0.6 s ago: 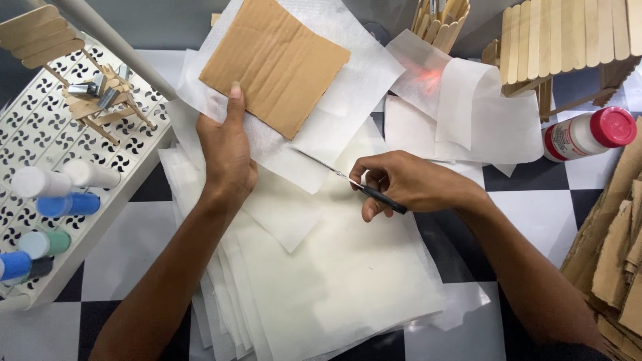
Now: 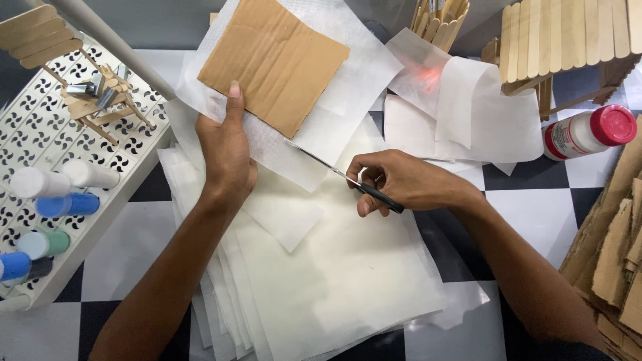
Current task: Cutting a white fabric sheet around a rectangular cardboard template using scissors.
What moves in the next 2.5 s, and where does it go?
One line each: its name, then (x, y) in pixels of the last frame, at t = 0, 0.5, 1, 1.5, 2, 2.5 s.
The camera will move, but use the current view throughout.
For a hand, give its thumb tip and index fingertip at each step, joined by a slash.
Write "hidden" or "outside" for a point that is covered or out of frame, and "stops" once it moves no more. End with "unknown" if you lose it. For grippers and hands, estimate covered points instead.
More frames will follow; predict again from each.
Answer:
brown cardboard template: (273, 65) (273, 67) (282, 69) (290, 73) (296, 75) (301, 77)
white fabric sheet: (340, 100) (339, 101) (346, 106) (352, 109) (356, 112) (359, 114)
black-handled scissors: (356, 185) (353, 182) (347, 182) (346, 181) stops
left hand: (233, 83)/(230, 74) (235, 83)/(231, 73) (241, 85)/(237, 75) (250, 88)/(242, 74) (252, 94)/(246, 77) (259, 94)/(252, 83)

